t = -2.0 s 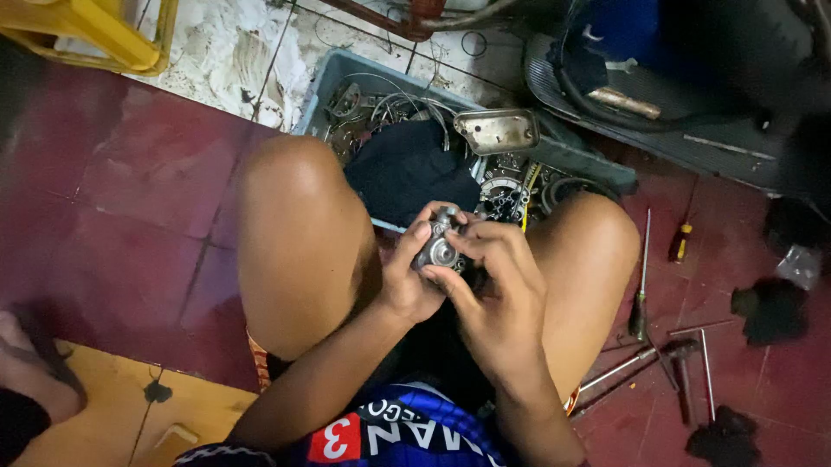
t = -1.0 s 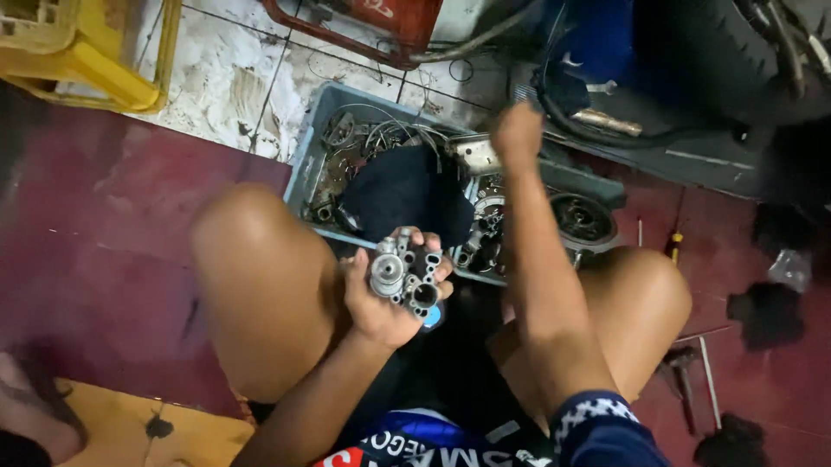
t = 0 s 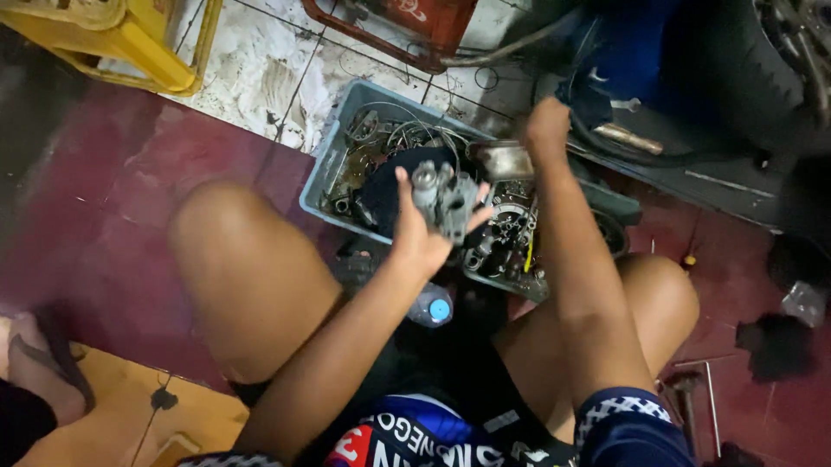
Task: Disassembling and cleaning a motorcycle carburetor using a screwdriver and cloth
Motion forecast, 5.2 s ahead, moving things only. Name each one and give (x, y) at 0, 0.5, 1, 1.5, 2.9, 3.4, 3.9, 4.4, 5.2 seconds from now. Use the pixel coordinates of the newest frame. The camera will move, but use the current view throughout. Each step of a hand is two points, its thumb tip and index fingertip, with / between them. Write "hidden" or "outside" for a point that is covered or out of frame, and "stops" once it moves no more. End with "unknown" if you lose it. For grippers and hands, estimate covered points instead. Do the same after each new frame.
grey metal carburetor body: (444, 198) (426, 205) (427, 223) (430, 223) stops
left hand: (395, 164)/(452, 163) (415, 178)/(430, 184) (426, 191)/(431, 199) (434, 196)/(437, 202) (425, 196)/(431, 202) (431, 203)/(435, 205) stops
right hand: (542, 123)/(538, 123) (457, 164)/(452, 163) (427, 223)/(428, 216) (431, 224)/(432, 222) (536, 262)/(545, 271) (534, 298)/(526, 274) (539, 301)/(519, 279) (539, 293)/(511, 272) (541, 289)/(515, 273)

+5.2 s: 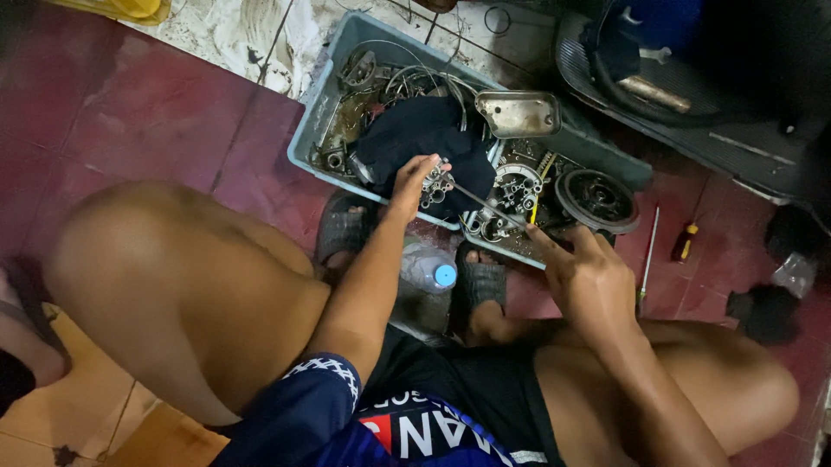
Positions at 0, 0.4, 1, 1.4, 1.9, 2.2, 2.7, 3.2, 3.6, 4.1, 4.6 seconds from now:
long screwdriver with dark handle: (517, 224) (516, 224) (513, 217) (506, 192) (512, 173) (504, 180) (510, 181) (512, 179) (514, 178) (516, 181) (507, 185)
right hand: (557, 252)/(530, 233) (554, 252)/(528, 235) (549, 241)/(525, 231) (506, 218)/(521, 194) (529, 168)/(571, 162) (538, 188)/(552, 157) (528, 191)/(552, 175) (536, 170)/(565, 152) (544, 173)/(562, 160) (542, 179)/(557, 170) (524, 180)/(548, 172)

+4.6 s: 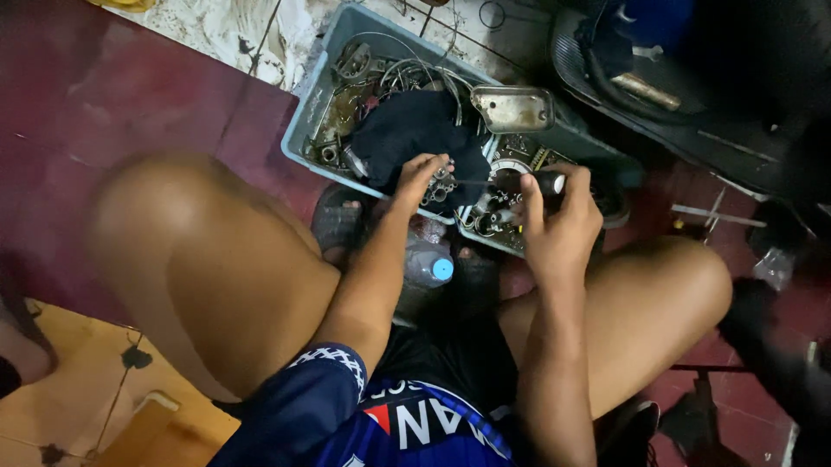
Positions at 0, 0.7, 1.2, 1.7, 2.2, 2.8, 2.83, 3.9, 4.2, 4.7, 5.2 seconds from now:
long screwdriver with dark handle: (509, 183) (513, 191) (526, 186) (520, 184) (516, 186) (518, 188) (519, 187) (519, 188) (516, 187) (512, 182) (514, 178)
right hand: (526, 179)/(549, 171) (519, 190)/(556, 176) (541, 190)/(582, 183) (533, 184)/(573, 178) (528, 188)/(565, 179) (528, 191)/(566, 184) (528, 191)/(566, 185) (540, 192)/(572, 185) (526, 189)/(565, 184) (520, 188)/(554, 173) (554, 194)/(563, 166)

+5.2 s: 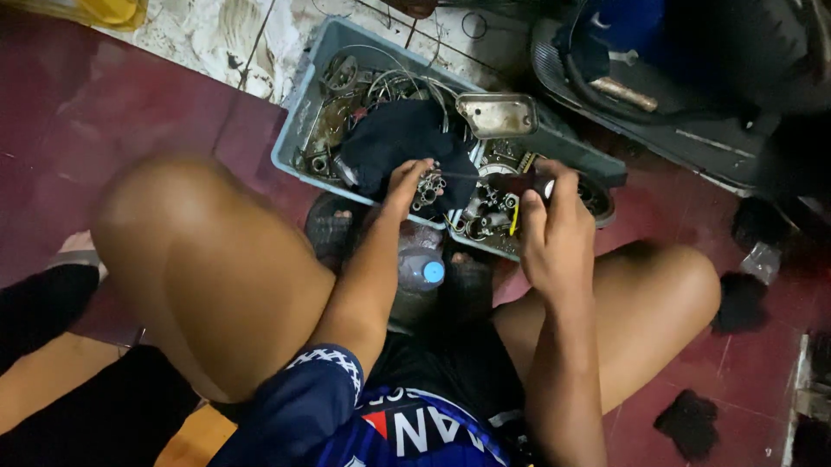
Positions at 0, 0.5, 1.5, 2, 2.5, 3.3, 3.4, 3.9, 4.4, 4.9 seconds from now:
long screwdriver with dark handle: (496, 179) (504, 186) (496, 186) (502, 178) (502, 184) (508, 209) (510, 212) (513, 214) (506, 219) (504, 221)
right hand: (534, 193)/(542, 166) (546, 173)/(557, 189) (519, 201)/(534, 182) (528, 174)/(547, 165) (515, 180)/(549, 182) (536, 231)/(574, 226) (541, 243)/(574, 226) (569, 230)/(580, 242) (534, 256)/(534, 233) (529, 257)/(526, 239)

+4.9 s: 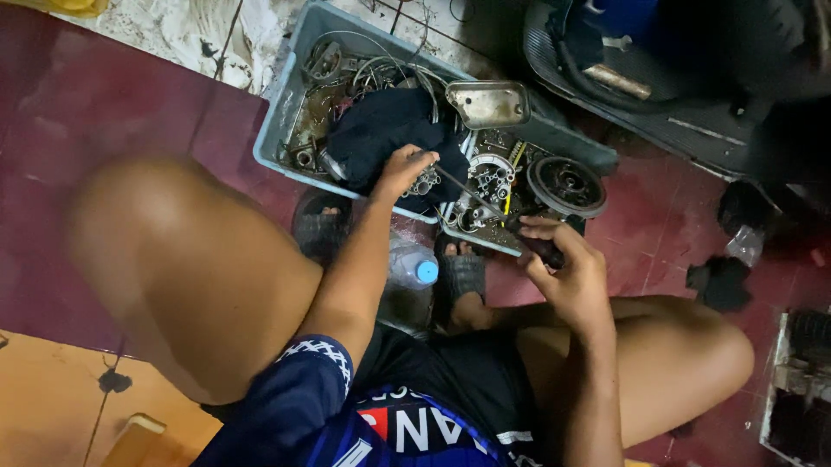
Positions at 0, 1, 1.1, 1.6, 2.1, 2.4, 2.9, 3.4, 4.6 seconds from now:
grey metal carburetor body: (421, 178) (418, 172) (415, 157) (456, 32) (492, 102) (510, 117) (540, 113) (544, 118) (508, 110)
long screwdriver with dark handle: (500, 217) (492, 210) (537, 205) hidden hidden hidden hidden hidden hidden
left hand: (434, 155)/(425, 158) (417, 142)/(419, 153) (398, 125)/(421, 140) (387, 4)/outside (515, 118)/(492, 46) (546, 156)/(513, 52) (579, 152)/(546, 60) (591, 152)/(557, 63) (568, 137)/(533, 50)
right hand: (526, 253)/(523, 235) (525, 241)/(529, 227) (549, 235)/(550, 221) (466, 183)/(459, 166) (626, 154)/(626, 115) (569, 177)/(574, 150) (601, 174)/(592, 158) (571, 201)/(591, 168) (560, 153)/(552, 184)

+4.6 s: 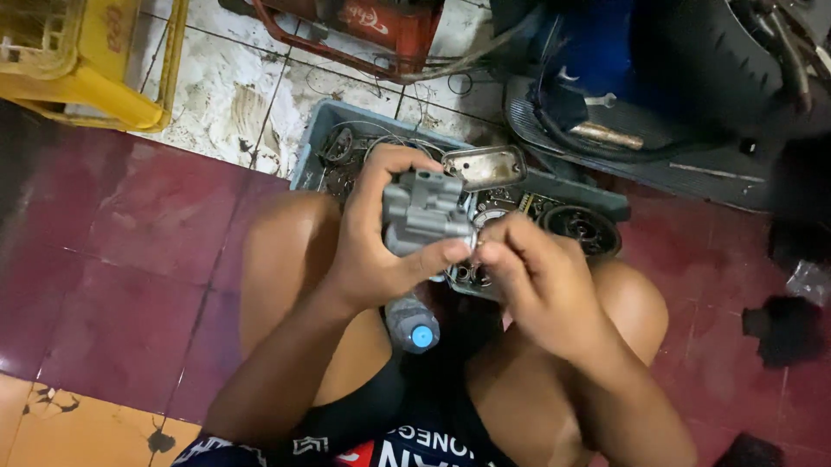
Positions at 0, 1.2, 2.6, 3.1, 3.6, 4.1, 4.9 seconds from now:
grey metal carburetor body: (427, 215) (378, 146) (351, 176) (365, 181) (376, 186) (403, 200) (415, 227)
long screwdriver with dark handle: hidden hidden (499, 294) (509, 301) (514, 316) (474, 363) (455, 277)
left hand: (461, 244)/(433, 171) (329, 108)/(403, 101) (358, 140)/(367, 150) (374, 153)/(379, 157) (399, 177)/(389, 164) (434, 197)/(427, 194) (425, 200)/(422, 219)
right hand: (487, 243)/(491, 268) (451, 219)/(454, 214) (526, 355)/(522, 316) (542, 358)/(531, 320) (554, 364)/(536, 333) (494, 430)/(478, 372) (486, 319)/(487, 277)

